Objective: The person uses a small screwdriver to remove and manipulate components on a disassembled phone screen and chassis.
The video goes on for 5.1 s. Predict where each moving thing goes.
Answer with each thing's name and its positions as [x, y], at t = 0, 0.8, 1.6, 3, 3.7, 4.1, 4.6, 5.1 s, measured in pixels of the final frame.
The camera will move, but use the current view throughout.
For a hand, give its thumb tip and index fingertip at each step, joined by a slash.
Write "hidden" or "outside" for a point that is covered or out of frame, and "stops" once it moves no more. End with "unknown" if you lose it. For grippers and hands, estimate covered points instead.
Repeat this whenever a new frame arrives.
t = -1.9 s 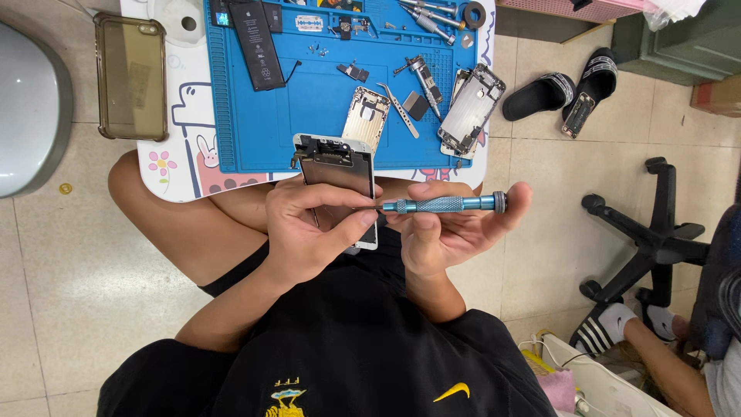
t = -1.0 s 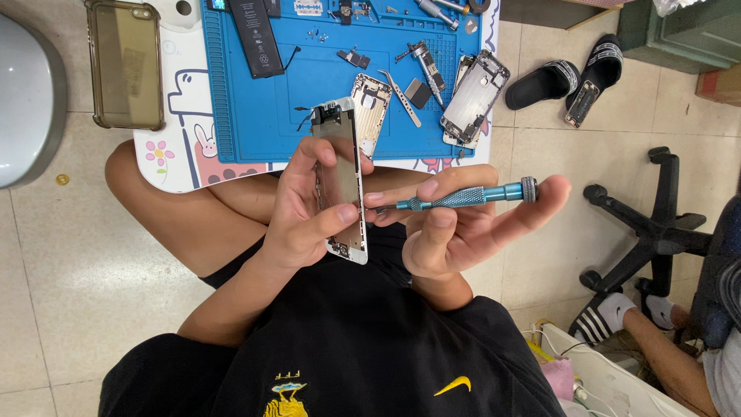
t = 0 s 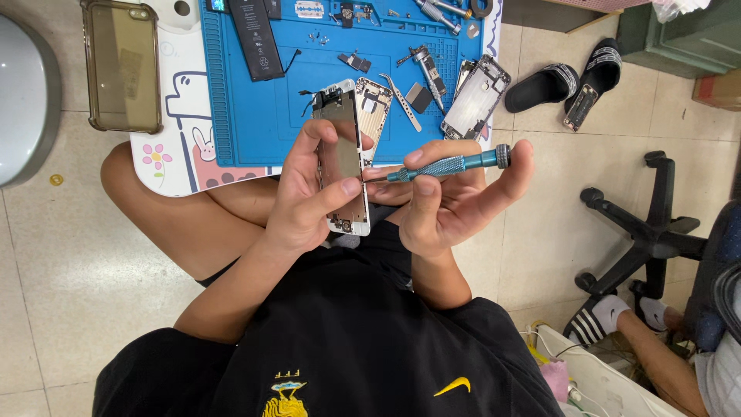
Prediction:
white-framed phone screen assembly: [343, 158] [342, 134] [341, 139] [343, 141] [340, 141] [340, 139] [336, 112] [339, 111]
blue precision screwdriver: [440, 168] [433, 135] [429, 144] [428, 144] [424, 142] [421, 141] [409, 101] [419, 120]
left hand: [357, 182]/[335, 144] [355, 155]/[337, 116] [350, 156]/[331, 118] [352, 156]/[337, 119] [350, 156]/[333, 120] [351, 154]/[333, 117] [342, 126]/[327, 92] [350, 132]/[329, 83]
right hand: [430, 175]/[522, 150] [425, 144]/[503, 109] [421, 156]/[512, 120] [420, 154]/[511, 122] [423, 156]/[502, 116] [419, 151]/[494, 114] [403, 113]/[477, 66] [415, 136]/[491, 92]

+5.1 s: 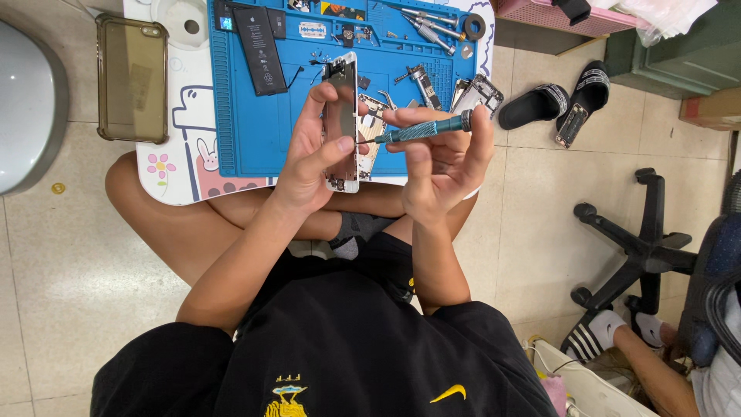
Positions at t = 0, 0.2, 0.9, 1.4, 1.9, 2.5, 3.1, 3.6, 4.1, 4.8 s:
white-framed phone screen assembly: [342, 123] [339, 121] [347, 129] [346, 127] [345, 127] [345, 125] [350, 128] [348, 129] [351, 131] [356, 136]
blue precision screwdriver: [417, 131] [416, 137] [424, 146] [423, 142] [419, 133] [423, 129] [429, 126] [427, 125] [431, 129] [442, 129]
left hand: [351, 142]/[332, 96] [349, 138]/[328, 92] [356, 148]/[334, 94] [355, 149]/[326, 92] [355, 147]/[325, 91] [354, 141]/[324, 89] [359, 142]/[326, 93] [357, 142]/[323, 93] [363, 146]/[332, 107] [370, 150]/[334, 109]
right hand: [413, 147]/[484, 106] [436, 147]/[478, 120] [427, 149]/[483, 132] [426, 151]/[492, 123] [419, 139]/[481, 100] [430, 135]/[483, 94] [426, 129]/[500, 93] [424, 129]/[484, 99] [424, 131]/[483, 109] [441, 128]/[495, 108]

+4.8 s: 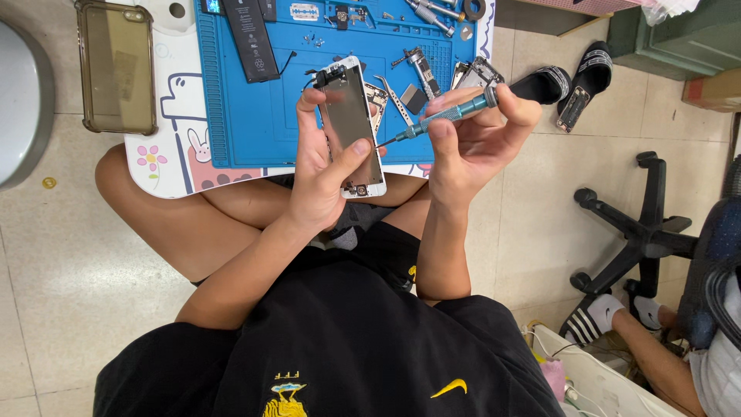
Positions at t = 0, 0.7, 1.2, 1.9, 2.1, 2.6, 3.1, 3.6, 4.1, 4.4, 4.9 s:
white-framed phone screen assembly: [351, 127] [345, 121] [347, 124] [343, 120] [348, 123] [325, 113] [322, 115] [324, 117] [328, 120] stops
blue precision screwdriver: [440, 119] [434, 118] [436, 118] [432, 126] [435, 124] [422, 133] [412, 163] [417, 173] stops
left hand: [366, 143]/[328, 100] [359, 136]/[322, 94] [362, 141]/[325, 98] [357, 135]/[320, 95] [363, 140]/[326, 99] [344, 131]/[298, 93] [346, 143]/[288, 94] [349, 149]/[291, 109] [350, 155]/[295, 117] [352, 157]/[301, 123] [353, 160]/[305, 129]
right hand: [439, 118]/[496, 97] [438, 136]/[494, 97] [431, 131]/[491, 93] [437, 131]/[491, 108] [442, 129]/[493, 100] [429, 136]/[483, 125] [416, 164]/[409, 154] [403, 175]/[411, 162] [399, 177]/[414, 165] [407, 179]/[406, 167] [407, 177]/[407, 175]

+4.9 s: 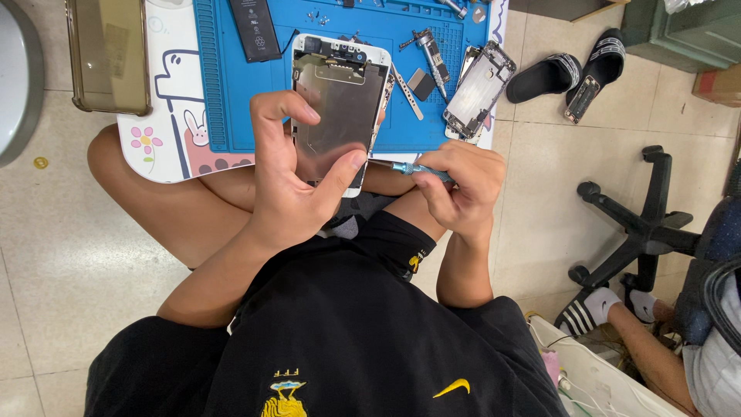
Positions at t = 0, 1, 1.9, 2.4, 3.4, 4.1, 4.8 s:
white-framed phone screen assembly: [338, 114] [341, 119] [343, 119] [344, 118] [312, 85] stops
blue precision screwdriver: [427, 173] [429, 179] [428, 179] [424, 181] [388, 127] [381, 124] [374, 123]
left hand: [360, 154]/[311, 120] [360, 167]/[323, 124] [359, 165]/[325, 126] [356, 164]/[323, 125] [328, 106]/[306, 79] stops
right hand: [416, 172]/[415, 169] [413, 183]/[413, 166] [408, 179]/[416, 169] [424, 174]/[418, 176] [370, 116]/[367, 127] [361, 117]/[354, 117] [350, 114]/[348, 120]

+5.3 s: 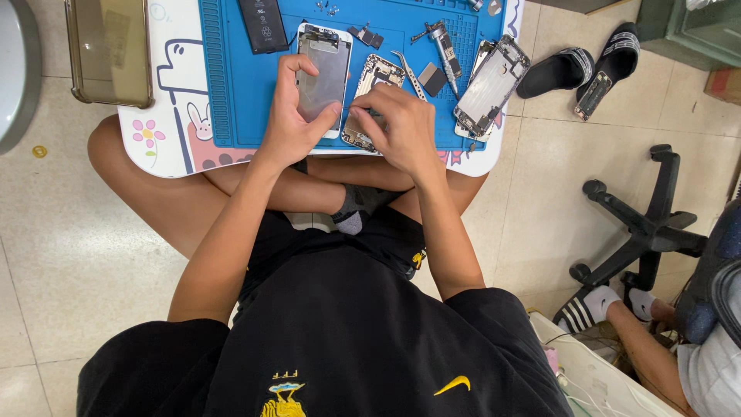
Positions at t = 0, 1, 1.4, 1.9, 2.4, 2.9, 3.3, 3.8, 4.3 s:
white-framed phone screen assembly: [321, 81] [321, 79] [308, 71] [301, 68] [300, 68] [299, 70] [300, 70] [286, 67] [287, 61]
blue precision screwdriver: [382, 119] [378, 119] [397, 104] [366, 174] [373, 144] [375, 141] [371, 146] [394, 95] [401, 3]
left hand: [335, 103]/[314, 77] [335, 103]/[315, 76] [331, 93]/[302, 67] [325, 83]/[294, 58] [325, 83]/[293, 58] [324, 86]/[293, 59] [324, 85]/[291, 58] [298, 73]/[274, 54] [297, 71]/[276, 53]
right hand: [355, 105]/[355, 113] [355, 106]/[355, 111] [383, 93]/[372, 93] [350, 160]/[345, 151] [368, 142]/[367, 139] [363, 143]/[357, 145] [358, 140]/[353, 139] [382, 86]/[375, 87] [390, 5]/outside

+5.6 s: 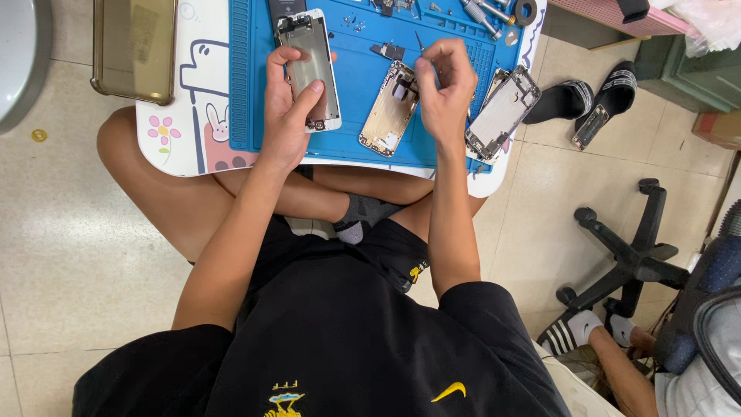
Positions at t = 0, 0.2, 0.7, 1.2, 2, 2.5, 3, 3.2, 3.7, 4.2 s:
white-framed phone screen assembly: [309, 71] [309, 70] [309, 70] [308, 70] [307, 70] [308, 71] [351, 126] [348, 140] [305, 115] [311, 102]
blue precision screwdriver: [433, 70] [429, 72] [400, 68] [385, 62] [390, 64] [399, 73] [418, 165] [420, 183] [440, 164] [422, 210]
left hand: [319, 82]/[299, 60] [318, 82]/[300, 61] [319, 81]/[299, 59] [318, 81]/[298, 59] [317, 81]/[301, 62] [320, 83]/[313, 64] [376, 154]/[379, 134] [377, 174]/[377, 154] [330, 127]/[329, 110] [327, 111]/[316, 87]
right hand: [422, 61]/[424, 63] [424, 71]/[409, 63] [389, 59]/[387, 59] [373, 54]/[372, 46] [378, 53]/[377, 48] [383, 62]/[382, 58] [393, 160]/[397, 152] [394, 177]/[400, 170] [445, 165]/[443, 160] [413, 196]/[402, 199]

